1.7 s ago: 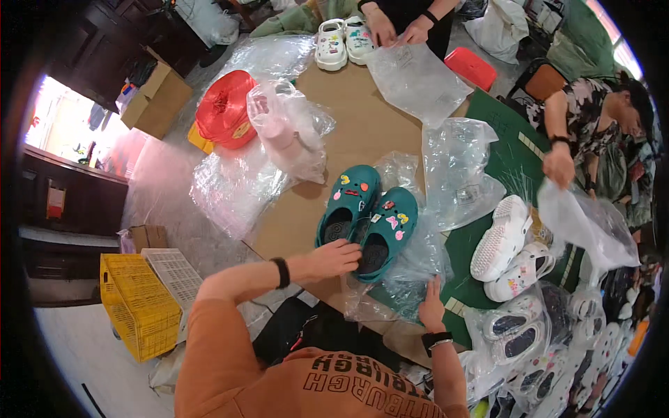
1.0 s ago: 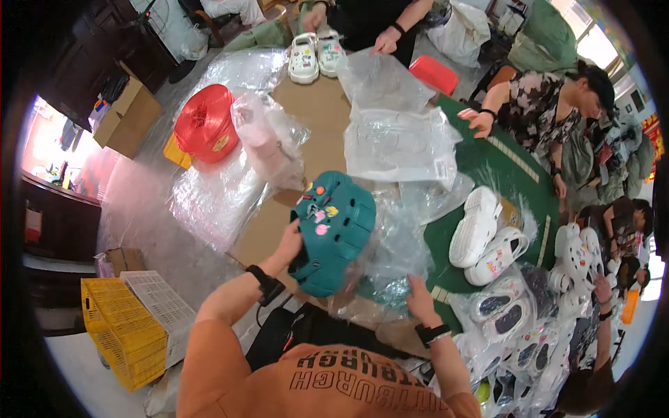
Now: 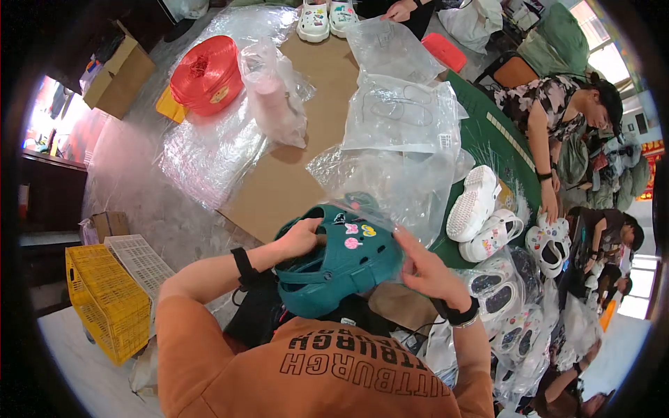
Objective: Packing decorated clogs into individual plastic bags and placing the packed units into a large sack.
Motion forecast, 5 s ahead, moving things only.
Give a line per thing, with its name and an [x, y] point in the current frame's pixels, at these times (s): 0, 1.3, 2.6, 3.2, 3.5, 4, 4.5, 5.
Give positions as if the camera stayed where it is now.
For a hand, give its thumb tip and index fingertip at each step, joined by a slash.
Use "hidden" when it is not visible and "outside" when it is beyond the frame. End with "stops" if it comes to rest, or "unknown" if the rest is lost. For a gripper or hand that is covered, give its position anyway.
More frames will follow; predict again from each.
pair of teal decorated clogs: [337, 259] [378, 187] [375, 184] [380, 181] [386, 181] [398, 185] [454, 196] [485, 264]
clear plastic bag: [389, 199] [379, 197] [373, 190] [375, 187] [380, 187] [391, 187] [446, 200] [478, 265]
left hand: [331, 239]/[335, 228] [373, 207]/[368, 193] [347, 222]/[323, 196] [338, 217]/[338, 199] [344, 223]/[355, 215] [363, 231]/[363, 227] [396, 269]/[419, 274] [383, 264]/[396, 273]
right hand: [413, 273]/[398, 232] [398, 272]/[399, 259] [371, 227]/[396, 232] [368, 227]/[353, 228] [367, 214]/[348, 218] [360, 204]/[347, 210] [427, 211]/[424, 212] [462, 282]/[457, 282]

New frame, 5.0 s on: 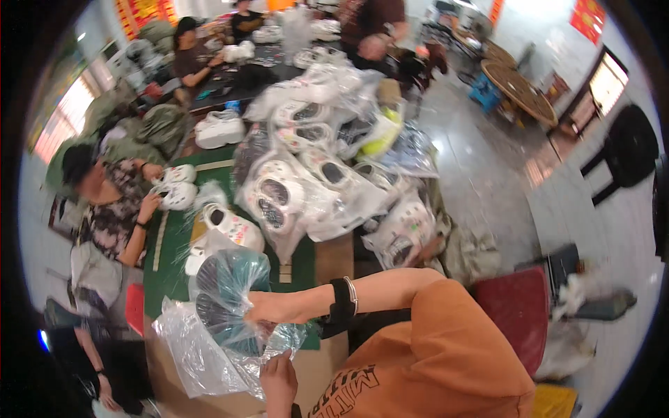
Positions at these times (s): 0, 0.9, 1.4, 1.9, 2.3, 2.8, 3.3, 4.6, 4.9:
pair of teal decorated clogs: [232, 293] [294, 272] [278, 279] [297, 294] [298, 288] [312, 286] [310, 284] [292, 269] [297, 271]
clear plastic bag: [236, 299] [296, 275] [281, 283] [301, 297] [301, 293] [309, 290] [307, 288] [285, 272] [291, 274]
left hand: [289, 366]/[289, 354] [328, 311]/[302, 301] [327, 317]/[289, 295] [313, 311]/[303, 292] [315, 307]/[304, 285] [313, 310]/[310, 301] [302, 319]/[301, 312] [267, 280]/[263, 280] [274, 285]/[271, 283]
right hand: [251, 323]/[254, 327] [309, 301]/[295, 298] [308, 312]/[291, 304] [323, 306]/[315, 309] [315, 325]/[307, 321] [367, 299]/[352, 294] [356, 257]/[347, 253] [536, 299]/[542, 287] [540, 311]/[546, 304]

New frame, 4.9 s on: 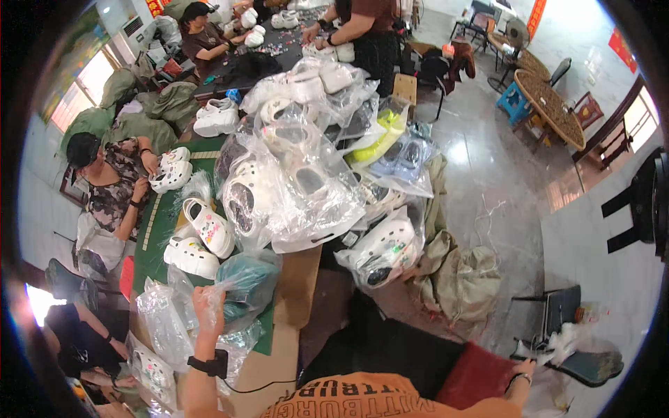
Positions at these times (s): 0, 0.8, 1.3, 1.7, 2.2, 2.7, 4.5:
pair of teal decorated clogs: [247, 283] [397, 303] [433, 303] [406, 316] [403, 321] [412, 265] [230, 242]
clear plastic bag: [240, 285] [390, 303] [430, 303] [406, 314] [403, 318] [403, 263] [223, 238]
large olive woven sack: [463, 280] [463, 280] [463, 280] [456, 277] [461, 274] [491, 261] [526, 228]
left hand: [222, 293]/[220, 290] [370, 314]/[376, 308] [415, 305]/[413, 302] [385, 296]/[380, 293] [387, 321]/[386, 316] [361, 280]/[362, 269] [193, 242]/[199, 230]
right hand: [517, 368]/[527, 362] [510, 355]/[513, 352] [466, 284]/[465, 285] [438, 279]/[451, 284] [468, 290]/[468, 292] [456, 218]/[459, 224] [637, 158]/[645, 131]

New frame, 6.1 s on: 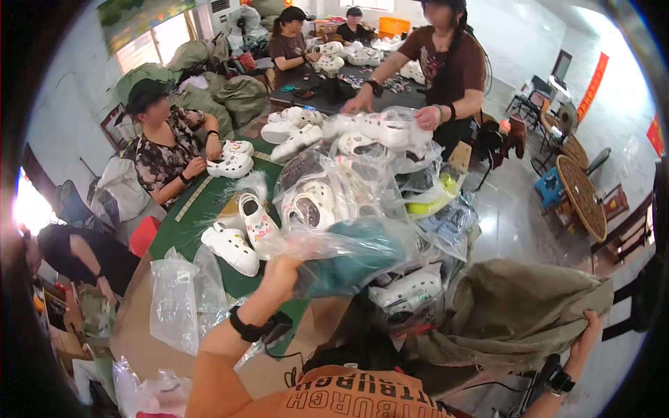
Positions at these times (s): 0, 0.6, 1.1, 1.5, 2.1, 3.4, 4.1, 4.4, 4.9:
pair of teal decorated clogs: [348, 258] [309, 276] [328, 280] [339, 256] [324, 232] [347, 92] [351, 86] [346, 89] [346, 89]
clear plastic bag: [340, 254] [299, 273] [318, 276] [331, 250] [316, 225] [350, 88] [354, 82] [344, 87] [344, 87]
large olive woven sack: [514, 317] [513, 303] [527, 308] [533, 286] [451, 290] [451, 290] hidden hidden hidden
left hand: [312, 251]/[321, 244] [287, 257]/[294, 255] [302, 266]/[309, 261] [315, 253]/[318, 243] [298, 243]/[302, 236] [272, 248]/[270, 242] [267, 264]/[267, 263] [287, 263]/[280, 263] [309, 253]/[295, 249]
right hand: [591, 308]/[600, 294] [604, 275]/[609, 254] [620, 264]/[623, 259] [596, 233]/[601, 232] [454, 258]/[450, 260] [365, 75]/[370, 72] [375, 65]/[376, 63] [330, 130]/[326, 111] [331, 181]/[316, 176]

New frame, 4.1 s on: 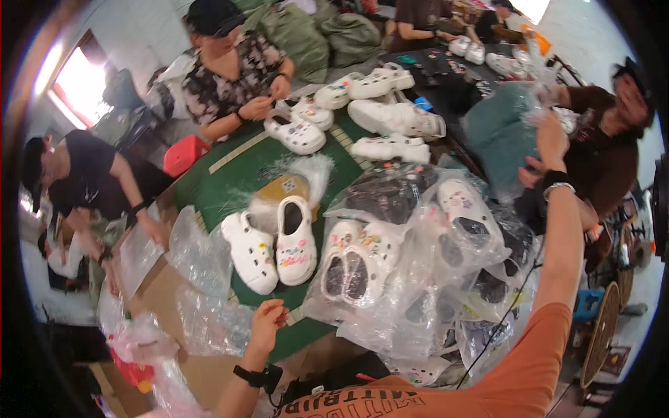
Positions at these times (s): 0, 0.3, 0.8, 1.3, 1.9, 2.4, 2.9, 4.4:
pair of teal decorated clogs: [500, 134] [496, 149] [496, 149] [496, 149] hidden hidden hidden hidden
clear plastic bag: [505, 127] [496, 146] [496, 146] [496, 146] hidden hidden hidden hidden
bagged pair of black clogs: [384, 191] [384, 191] [384, 191] [392, 183] [517, 131] stops
bagged pair of white decorated clogs: [358, 264] [358, 264] [352, 265] [356, 264] [355, 265] [345, 258] [361, 265] [409, 243]
left hand: [278, 308]/[280, 304] [304, 305]/[298, 294] [334, 301]/[322, 284] [312, 309]/[303, 296] [324, 306]/[316, 299] [330, 311]/[336, 296] [347, 314]/[351, 306] [441, 289]/[442, 255]
right hand: [541, 120]/[540, 116] [440, 182]/[448, 149] [404, 235]/[389, 219] [435, 165]/[437, 164] [451, 220]/[457, 183] [397, 299]/[400, 265] [435, 307]/[447, 283] [471, 219]/[459, 215]

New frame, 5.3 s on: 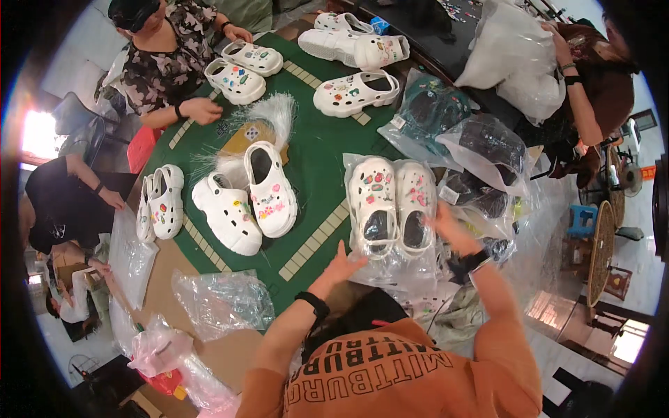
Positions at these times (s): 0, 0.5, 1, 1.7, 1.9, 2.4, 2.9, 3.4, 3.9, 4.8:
bagged pair of white decorated clogs: [394, 211] [388, 206] [393, 195] [499, 129] [508, 140] [503, 178] [511, 116] [493, 63] [482, 86] [482, 86]
crinkled clear plastic bag: hidden hidden hidden [450, 69] [450, 69] [421, 110] [372, 205] [364, 228] [357, 217] [327, 252]
left hand: [365, 261]/[339, 243] [360, 251]/[351, 253] [348, 236]/[350, 232] [348, 231]/[337, 211] [386, 161]/[346, 107] [383, 146]/[373, 110] [350, 259]/[354, 255] [324, 268]/[326, 258] [323, 278]/[326, 270] [288, 300]/[285, 293]
right hand: [429, 215]/[434, 200] [407, 257]/[403, 253] [448, 190]/[440, 167] [552, 117]/[548, 104] [560, 125]/[554, 109] [576, 166]/[571, 145] [570, 110]/[564, 95] [533, 67]/[536, 62] [517, 114]/[521, 112] [485, 274]/[485, 269]

